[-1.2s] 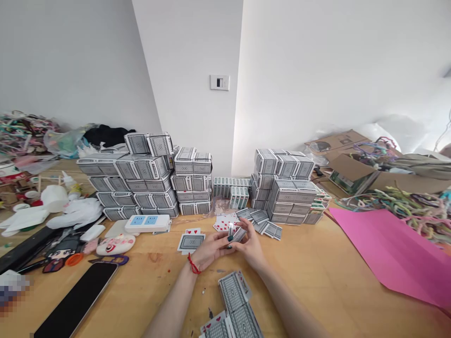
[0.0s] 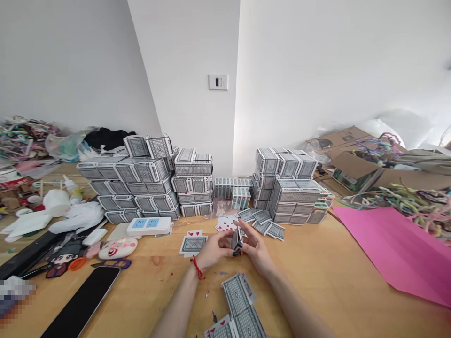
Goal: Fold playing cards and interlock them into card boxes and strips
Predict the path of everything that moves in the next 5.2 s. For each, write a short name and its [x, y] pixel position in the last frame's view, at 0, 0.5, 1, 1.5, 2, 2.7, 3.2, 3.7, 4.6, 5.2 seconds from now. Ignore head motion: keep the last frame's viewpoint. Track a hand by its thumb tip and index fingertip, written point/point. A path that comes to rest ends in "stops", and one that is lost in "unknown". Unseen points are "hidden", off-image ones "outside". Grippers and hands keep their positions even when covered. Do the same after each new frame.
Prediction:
folded grey-backed playing card: [237, 239] [236, 237] [236, 236] [235, 237] [236, 238] [234, 236] [229, 239] [228, 240] [217, 228] [216, 222]
flat red-suit playing card: [228, 223] [228, 223] [228, 223] [228, 223] [228, 223] [228, 223] [228, 223] [228, 223] [232, 230] [233, 238]
left hand: [237, 255]/[236, 234] [234, 252]/[235, 228] [232, 249]/[234, 227] [231, 249]/[234, 228] [230, 248]/[235, 228] [229, 247]/[233, 225] [236, 240]/[229, 231] [223, 230]/[224, 240] [213, 227]/[213, 238] [215, 230]/[214, 238]
right hand: [241, 245]/[242, 221] [244, 235]/[241, 222] [242, 234]/[236, 236] [242, 234]/[239, 246] [242, 234]/[240, 248] [236, 241]/[232, 236] [230, 247]/[234, 252] [233, 244]/[236, 252] [230, 243]/[234, 226] [238, 239]/[238, 229]

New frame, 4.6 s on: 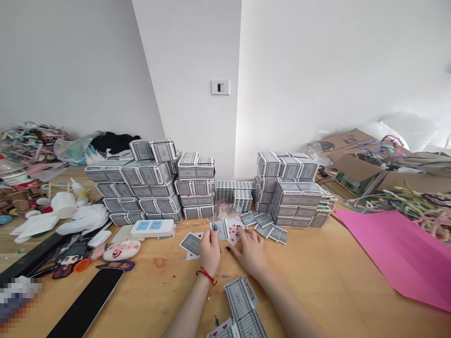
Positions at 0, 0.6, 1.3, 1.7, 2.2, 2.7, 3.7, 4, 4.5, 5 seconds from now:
flat red-suit playing card: [234, 232] [235, 240] [249, 221] [246, 230] [243, 226] [242, 227] [241, 231] [243, 232] [241, 229] [238, 227]
left hand: [216, 230]/[216, 241] [218, 232]/[217, 240] [222, 232]/[220, 242] [219, 231]/[218, 240] [220, 232]/[220, 241] [220, 231]/[220, 240] [222, 233]/[224, 237] stops
right hand: [232, 246]/[236, 228] [240, 241]/[240, 232] [260, 224]/[258, 228] [254, 228]/[254, 228] [251, 228]/[250, 225] [248, 230]/[246, 227] [245, 231]/[246, 237] [244, 231]/[246, 237] [246, 231]/[243, 229] [261, 231]/[262, 224]

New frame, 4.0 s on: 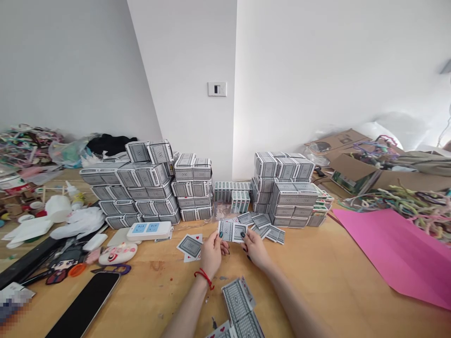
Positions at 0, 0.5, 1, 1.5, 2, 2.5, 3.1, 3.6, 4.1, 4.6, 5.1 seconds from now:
folded grey-backed playing card: [225, 231] [224, 230] [223, 229] [224, 230] [218, 226] [215, 225] [217, 225] [220, 227] stops
flat red-suit playing card: [239, 233] [238, 230] [236, 228] [237, 229] [230, 223] [228, 221] [230, 222] [232, 225] [232, 226] stops
second folded grey-backed playing card: [263, 231] [263, 231] [261, 228] [259, 228] [249, 223] [245, 223] [245, 225] [247, 226] [246, 226] stops
left hand: [221, 236]/[225, 237] [222, 235]/[223, 238] [220, 234]/[222, 237] [222, 235]/[223, 238] [217, 231]/[218, 235] [215, 232]/[215, 234] [216, 232]/[217, 234] [218, 232]/[220, 238] [218, 234]/[218, 242] stops
right hand: [241, 233]/[243, 239] [243, 233]/[241, 231] [259, 232]/[260, 225] [257, 231]/[261, 228] [250, 231]/[252, 222] [251, 228]/[249, 226] stops

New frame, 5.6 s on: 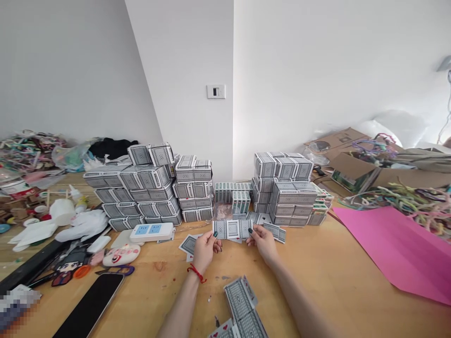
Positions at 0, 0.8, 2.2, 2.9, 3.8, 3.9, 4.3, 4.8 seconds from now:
folded grey-backed playing card: [220, 230] [223, 230] [221, 228] [213, 228] [219, 222] [218, 222] [201, 225] [203, 224]
second folded grey-backed playing card: [245, 229] [241, 231] [239, 231] [231, 231] [230, 238] [230, 237] [219, 224] [220, 225]
left hand: [218, 235]/[219, 242] [222, 236]/[222, 242] [225, 237]/[226, 241] [221, 235]/[219, 234] [223, 234]/[223, 235] [221, 233]/[221, 236] [213, 232]/[210, 233] [214, 231]/[212, 233]
right hand: [250, 229]/[247, 229] [246, 233]/[244, 237] [246, 233]/[239, 232] [245, 237]/[246, 224] [245, 240]/[243, 227] [246, 236]/[244, 233] [247, 231]/[246, 232] [252, 227]/[245, 226]

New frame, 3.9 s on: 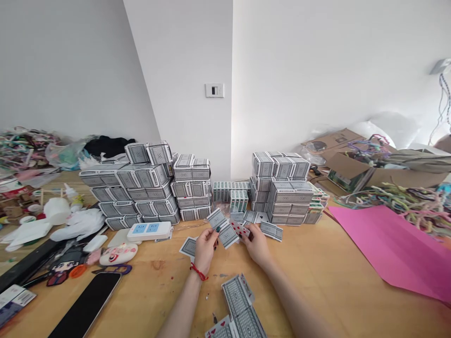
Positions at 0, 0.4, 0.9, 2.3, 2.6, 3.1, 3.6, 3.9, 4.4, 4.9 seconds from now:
folded grey-backed playing card: [216, 221] [199, 224] [201, 223] [202, 224] [202, 224] [203, 223] [204, 225] [201, 222] [181, 235] [182, 238]
second folded grey-backed playing card: [228, 236] [217, 223] [218, 224] [219, 225] [219, 226] [221, 227] [222, 228] [219, 228] [200, 242] [201, 242]
second flat red-suit playing card: [240, 230] [239, 226] [241, 224] [237, 229] [236, 230] [238, 232] [238, 233] [237, 233] [219, 249] [219, 250]
left hand: [219, 232]/[218, 234] [210, 230]/[208, 231] [212, 230]/[210, 232] [213, 232]/[212, 234] [213, 232]/[212, 234] [214, 232]/[213, 237] [215, 233]/[214, 236] [209, 231]/[210, 225] [188, 227]/[192, 232] [191, 228]/[193, 232]
right hand: [243, 235]/[242, 232] [244, 229]/[243, 231] [250, 225]/[243, 225] [243, 230]/[243, 232] [242, 231]/[242, 230] [243, 233]/[241, 231] [244, 232]/[242, 228] [242, 234]/[241, 235] [224, 249]/[227, 256] [223, 248]/[226, 257]

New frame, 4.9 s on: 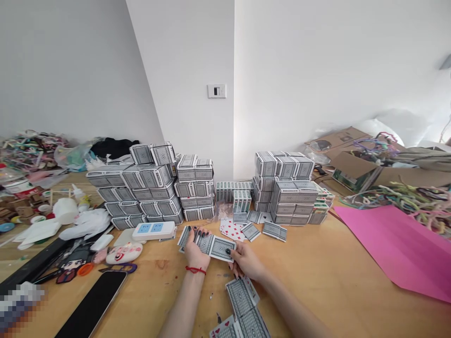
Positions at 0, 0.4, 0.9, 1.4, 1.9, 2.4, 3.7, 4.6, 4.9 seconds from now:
folded grey-backed playing card: [185, 238] [185, 236] [187, 237] [190, 239] [190, 238] [189, 238] [190, 238] [199, 232] [199, 232]
second folded grey-backed playing card: [204, 242] [202, 241] [206, 242] [210, 243] [211, 242] [209, 242] [211, 243] [214, 247] [214, 247]
left hand: [194, 228]/[196, 232] [192, 228]/[194, 229] [196, 228]/[198, 230] [201, 228]/[203, 229] [203, 228]/[204, 229] [199, 228]/[201, 229] [202, 228]/[204, 230] [209, 228]/[210, 228] [208, 227]/[209, 228]

